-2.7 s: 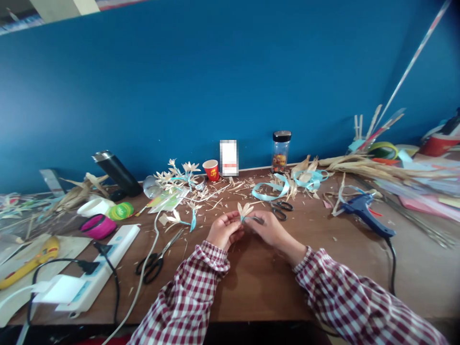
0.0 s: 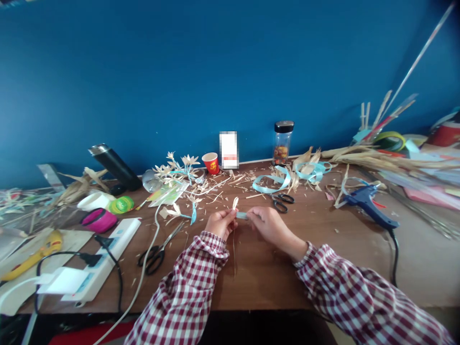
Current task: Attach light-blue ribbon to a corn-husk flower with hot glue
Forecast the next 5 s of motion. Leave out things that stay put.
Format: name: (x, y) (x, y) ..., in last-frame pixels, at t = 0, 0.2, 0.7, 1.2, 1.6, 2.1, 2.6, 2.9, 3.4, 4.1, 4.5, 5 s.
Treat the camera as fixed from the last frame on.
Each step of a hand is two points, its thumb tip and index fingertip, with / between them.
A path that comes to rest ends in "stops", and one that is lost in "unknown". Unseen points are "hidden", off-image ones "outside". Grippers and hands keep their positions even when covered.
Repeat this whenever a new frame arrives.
corn-husk flower on wire stem: (235, 206) (235, 206) (239, 208) (240, 215) (239, 216) stops
light-blue ribbon strip: (242, 216) (242, 216) (246, 219) (245, 227) (248, 227) (254, 223) (254, 223) (254, 223) (254, 223) (243, 227) stops
blue hot glue gun: (365, 199) (365, 199) (365, 199) (365, 199) (365, 199) (365, 199) (370, 196) (388, 194) outside (269, 230) (263, 228) (266, 225)
left hand: (239, 210)/(238, 210) (240, 210)/(238, 211) (242, 213)/(241, 214) (243, 216)/(240, 215) (242, 215)/(237, 220) stops
right hand: (249, 214)/(253, 228) (248, 215)/(253, 228) (253, 218)/(253, 226) (254, 222)/(254, 224) (260, 221)/(259, 220) (281, 215)/(279, 213) (359, 214)/(365, 209) (397, 210)/(401, 198) outside (282, 232)/(281, 254) (272, 231)/(267, 248) (275, 228)/(272, 246)

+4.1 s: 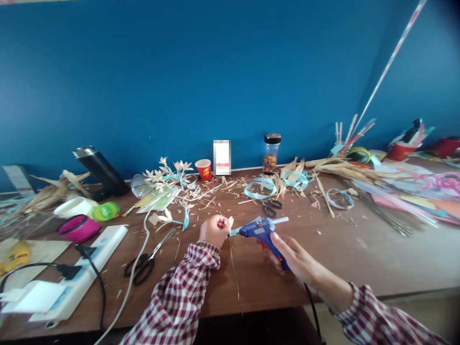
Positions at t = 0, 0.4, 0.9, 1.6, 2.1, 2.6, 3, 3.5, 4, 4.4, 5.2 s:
light-blue ribbon strip: (235, 232) (233, 233) (234, 233) (233, 234) (234, 233) (234, 234) (234, 233) (235, 234) (235, 233) (236, 233) (244, 228)
blue hot glue gun: (262, 231) (255, 230) (258, 227) (253, 228) (254, 228) (252, 227) (255, 227) (258, 226) (255, 226) (256, 225) (272, 224)
right hand: (272, 233)/(272, 254) (264, 233)/(258, 250) (266, 230)/(263, 248) (260, 231)/(263, 250) (260, 232)/(267, 251) (258, 231)/(262, 251) (261, 231)/(267, 252) (265, 230)/(271, 250) (262, 229)/(271, 251) (263, 230)/(272, 251) (278, 230)/(275, 235)

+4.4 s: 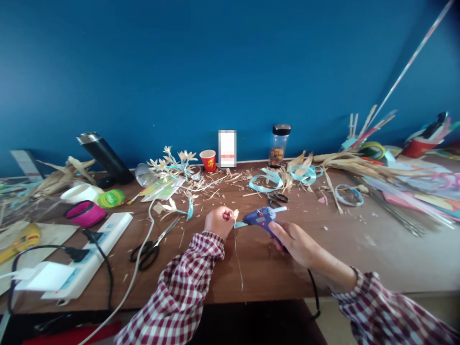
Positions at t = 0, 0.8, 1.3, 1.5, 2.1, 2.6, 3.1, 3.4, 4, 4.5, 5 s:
corn-husk flower on wire stem: (236, 215) (237, 215) (237, 212) (236, 211) (233, 202) (236, 205) (235, 205) (233, 207) (235, 209) (236, 210) (229, 200)
light-blue ribbon strip: (241, 225) (249, 221) (252, 217) (251, 216) (243, 212) (250, 206) (252, 206) (249, 209) (251, 209) (239, 238) (242, 234)
blue hot glue gun: (264, 218) (280, 217) (350, 198) (349, 202) stops
left hand: (238, 212)/(234, 219) (239, 212)/(234, 218) (238, 214)/(235, 216) (237, 213)/(234, 214) (232, 204)/(227, 204) (238, 206)/(237, 204) (237, 207)/(237, 208) (239, 209)/(236, 209) (240, 213)/(239, 213) (241, 213)/(239, 213) (233, 203)/(232, 202)
right hand: (270, 223)/(278, 245) (286, 224)/(282, 229) (353, 210)/(358, 202) (351, 212)/(362, 203) (251, 206)/(243, 220) (244, 212)/(243, 212) (245, 213)/(241, 213) (245, 213)/(243, 214) (244, 219)/(242, 223) (238, 240)/(236, 242) (240, 221)/(244, 231)

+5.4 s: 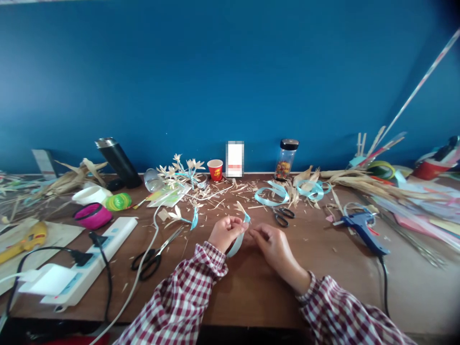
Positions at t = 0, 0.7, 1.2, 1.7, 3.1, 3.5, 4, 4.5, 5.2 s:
corn-husk flower on wire stem: (241, 209) (242, 218) (252, 221) (254, 222) (253, 218) (252, 219) (251, 221) (246, 216) (245, 219)
light-blue ribbon strip: (237, 241) (240, 249) (254, 235) (256, 234) hidden hidden (256, 232) (255, 227) (249, 231)
left hand: (246, 221)/(243, 222) (254, 233)/(249, 235) (254, 232)/(250, 233) (255, 233)/(252, 233) (257, 227)/(253, 225) (256, 229)/(251, 227) (255, 230)/(249, 227) (251, 224)/(247, 219) (251, 225)/(246, 227)
right hand: (251, 231)/(254, 241) (244, 218)/(250, 225) (254, 223)/(259, 229) (255, 223)/(260, 229) (254, 218)/(260, 223) (253, 219)/(257, 223) (254, 219)/(258, 223) (256, 216)/(249, 222) (252, 230)/(249, 230)

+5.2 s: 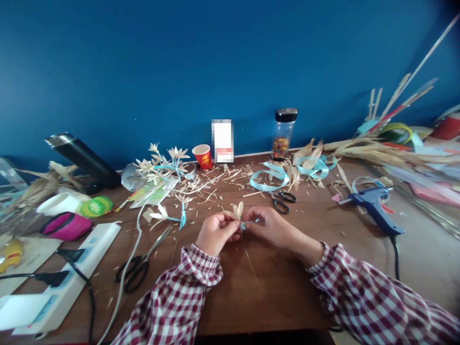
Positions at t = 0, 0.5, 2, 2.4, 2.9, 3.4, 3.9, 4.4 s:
light-blue ribbon strip: (243, 226) (247, 231) (247, 227) (248, 229) (247, 224) (247, 208) (248, 209) (252, 209)
left hand: (244, 220)/(240, 221) (247, 227)/(242, 228) (246, 224)/(241, 222) (250, 228)/(241, 225) (244, 226)/(237, 223) (238, 218)/(232, 217) (239, 217)/(237, 214) (243, 218)/(238, 218)
right hand: (247, 225)/(243, 224) (252, 231)/(247, 233) (250, 223)/(249, 230) (251, 225)/(249, 232) (251, 214)/(248, 216) (240, 223)/(241, 223) (242, 224)/(245, 228) (245, 226)/(248, 232)

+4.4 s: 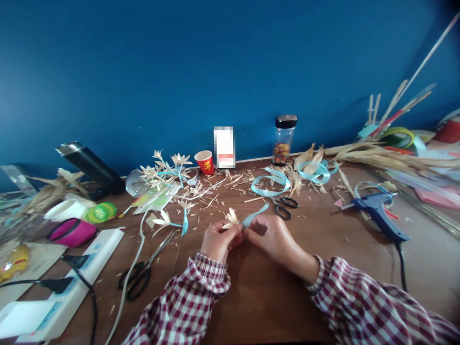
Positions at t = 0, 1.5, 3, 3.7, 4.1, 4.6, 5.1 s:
corn-husk flower on wire stem: (232, 218) (234, 212) stops
left hand: (245, 224)/(239, 224) (243, 224)/(241, 227) (245, 221)/(240, 220) (242, 221)/(241, 220) (241, 223)/(237, 217) stops
right hand: (247, 232)/(250, 238) (248, 218)/(243, 227) (247, 220)/(247, 230) (249, 218)/(248, 228) (248, 220)/(249, 225) stops

